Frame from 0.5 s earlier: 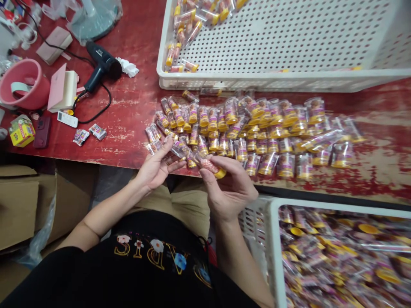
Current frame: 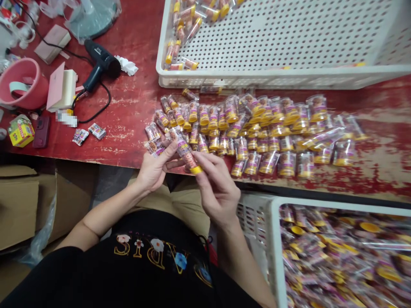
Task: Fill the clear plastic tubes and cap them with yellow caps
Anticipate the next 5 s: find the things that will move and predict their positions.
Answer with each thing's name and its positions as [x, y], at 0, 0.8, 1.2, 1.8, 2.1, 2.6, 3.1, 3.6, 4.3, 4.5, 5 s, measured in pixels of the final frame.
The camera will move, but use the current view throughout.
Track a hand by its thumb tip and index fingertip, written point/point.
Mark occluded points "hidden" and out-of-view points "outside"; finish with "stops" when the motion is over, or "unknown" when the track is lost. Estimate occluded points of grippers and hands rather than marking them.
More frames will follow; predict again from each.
clear tube with yellow cap: [187, 154] [180, 151] [166, 149] [151, 128] hidden hidden hidden hidden hidden hidden hidden
clear tube with yellow cap: [189, 63] [189, 63] [189, 63] [176, 60] [179, 88] [184, 152] [190, 158] [203, 166] [183, 152] [182, 150] [182, 148]
printed plastic label sleeve: [154, 148] [158, 156] [150, 154] [144, 140] [145, 136] [164, 140] [173, 144] [177, 146] [178, 143] [180, 146] [180, 146]
left hand: [180, 144]/[176, 140] [185, 156]/[171, 135] [168, 150]/[156, 135] [131, 126]/[139, 118] [131, 121]/[137, 111] [153, 133]/[154, 131] [163, 133]/[168, 134] [169, 134]/[172, 137] [180, 143]/[173, 135] [188, 154]/[176, 129] [190, 157]/[177, 129]
right hand: [195, 175]/[197, 153] [191, 163]/[192, 157] [177, 153]/[175, 149] [171, 30]/[179, 57] [145, 124]/[152, 125] [176, 152]/[175, 135] [182, 161]/[190, 152] [187, 167]/[197, 157] [189, 169]/[190, 148] [191, 163]/[192, 153] [190, 161]/[192, 156]

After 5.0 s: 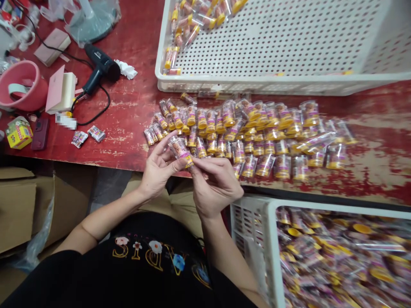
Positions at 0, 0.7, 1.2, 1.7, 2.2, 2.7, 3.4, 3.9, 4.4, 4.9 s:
clear tube with yellow cap: [181, 151] [143, 124] stops
clear tube with yellow cap: hidden hidden hidden hidden hidden hidden hidden [154, 56] [162, 55] [166, 125]
printed plastic label sleeve: [179, 149] [148, 127] [148, 127] [148, 127] [148, 127] hidden hidden hidden hidden hidden
small stack of printed label sleeves: [79, 139] [79, 139] [79, 139] [79, 147] [78, 135] [106, 147] [138, 152] [137, 144] [117, 128] [132, 137]
left hand: [190, 160]/[177, 133] [144, 118]/[141, 111] [93, 151]/[84, 143] [87, 154]/[73, 144] [72, 151]/[67, 148] [107, 141]/[111, 131] [135, 135]/[148, 138] [145, 130]/[147, 137] [125, 111]/[130, 126] [142, 124]/[145, 134]
right hand: [189, 164]/[192, 159] [242, 75]/[242, 60] [130, 144]/[128, 140] [86, 148]/[87, 149] [83, 136]/[86, 139] [109, 147]/[119, 143] [149, 146]/[150, 149] [160, 134]/[158, 138] [158, 37]/[161, 44] [174, 136]/[170, 118]

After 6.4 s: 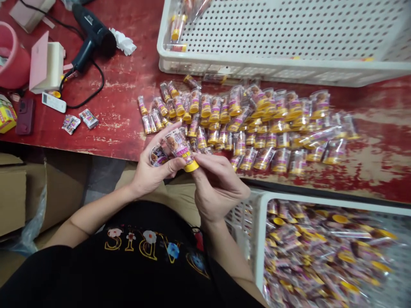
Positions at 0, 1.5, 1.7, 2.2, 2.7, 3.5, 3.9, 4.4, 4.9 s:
clear tube with yellow cap: [182, 150] [157, 109] [157, 109] [157, 109] [157, 109] [157, 109] [157, 109] [157, 109] hidden
clear tube with yellow cap: [178, 26] hidden [167, 77] [172, 133] [185, 150] [182, 148] [174, 147] [164, 142] [157, 109]
small stack of printed label sleeves: [158, 156] [119, 114] [119, 116] [126, 128] [134, 129] [135, 134] [142, 141] [141, 143] [119, 135]
left hand: [187, 159]/[177, 127] [130, 106]/[133, 99] [130, 100]/[134, 98] [143, 105]/[142, 124] [154, 113]/[150, 125] [159, 124]/[157, 131] [171, 143]/[165, 123] [167, 145]/[163, 127] [130, 126]/[131, 124]

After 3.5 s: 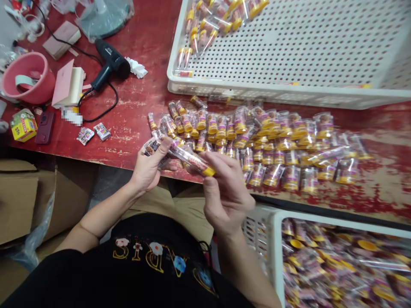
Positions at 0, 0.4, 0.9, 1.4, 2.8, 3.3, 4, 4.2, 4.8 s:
clear tube with yellow cap: [196, 162] [188, 161] [178, 156] [168, 124] hidden hidden hidden hidden hidden
clear tube with yellow cap: [184, 74] [184, 74] [184, 74] [184, 74] hidden [197, 161] [195, 162] [189, 157] [185, 154]
small stack of printed label sleeves: [151, 147] [157, 154] [156, 156] [132, 146] [146, 142] [150, 146] [155, 147] [155, 148] [162, 157]
left hand: [175, 140]/[170, 145] [186, 157]/[179, 138] [182, 158]/[176, 141] [143, 139]/[143, 137] [168, 127]/[163, 134] [172, 133]/[168, 138] [178, 139]/[174, 141] [182, 143]/[175, 141] [192, 163]/[178, 132]
right hand: [199, 177]/[205, 158] [195, 174]/[196, 159] [188, 168]/[190, 160] [183, 110]/[180, 102] unknown

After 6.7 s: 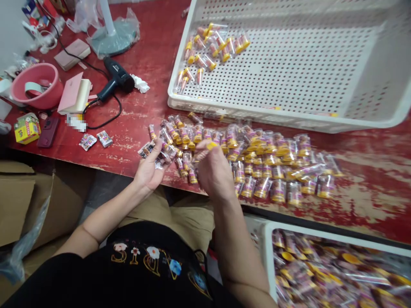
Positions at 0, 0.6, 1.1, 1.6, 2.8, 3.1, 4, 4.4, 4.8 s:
clear tube with yellow cap: [205, 151] [212, 173] [192, 171] [193, 162] hidden hidden hidden hidden hidden
clear tube with yellow cap: [200, 76] [200, 76] [200, 76] [200, 76] [188, 89] [196, 149] [214, 178] [199, 169] [176, 156]
small stack of printed label sleeves: [146, 151] [158, 158] [160, 158] [168, 165] [142, 136] [150, 149] [162, 155] [163, 160] [155, 156]
left hand: [165, 138]/[161, 144] [177, 148]/[176, 155] [185, 157]/[178, 155] [197, 175]/[183, 145] [158, 131]/[156, 131] [171, 138]/[164, 145] [190, 150]/[182, 151] [189, 160]/[180, 144] [176, 153]/[172, 144]
right hand: [210, 149]/[194, 150] [205, 176]/[219, 166] [196, 185]/[201, 172] [196, 174]/[201, 170] [177, 99]/[180, 104] [176, 145]/[180, 154] [209, 186]/[207, 163] [196, 179]/[200, 166] [185, 170]/[185, 160]

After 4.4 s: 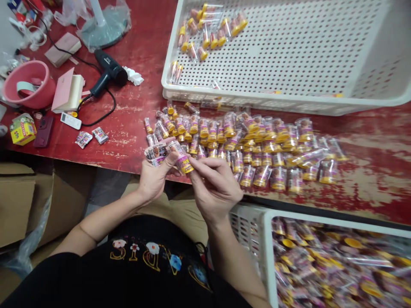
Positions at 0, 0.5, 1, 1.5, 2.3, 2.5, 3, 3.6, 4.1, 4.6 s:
clear tube with yellow cap: [180, 158] [163, 148] [147, 123] [143, 117] hidden hidden hidden hidden hidden hidden
clear tube with yellow cap: [217, 86] [217, 86] [217, 86] [217, 86] [227, 74] [230, 71] [164, 129] [182, 147] [188, 136] [188, 154]
small stack of printed label sleeves: [155, 153] [148, 150] [134, 126] [133, 124] [142, 123] [135, 122] [138, 140] [151, 154] [152, 151] [147, 151]
left hand: [179, 151]/[173, 136] [168, 145]/[165, 137] [147, 116]/[143, 123] [146, 115]/[144, 122] [153, 120]/[149, 117] [138, 118]/[139, 119] [146, 132]/[147, 131] [163, 146]/[166, 150] [172, 147]/[167, 153] [161, 133]/[158, 142]
right hand: [190, 171]/[191, 157] [178, 162]/[177, 152] [222, 106]/[219, 101] [196, 105]/[206, 105] unknown

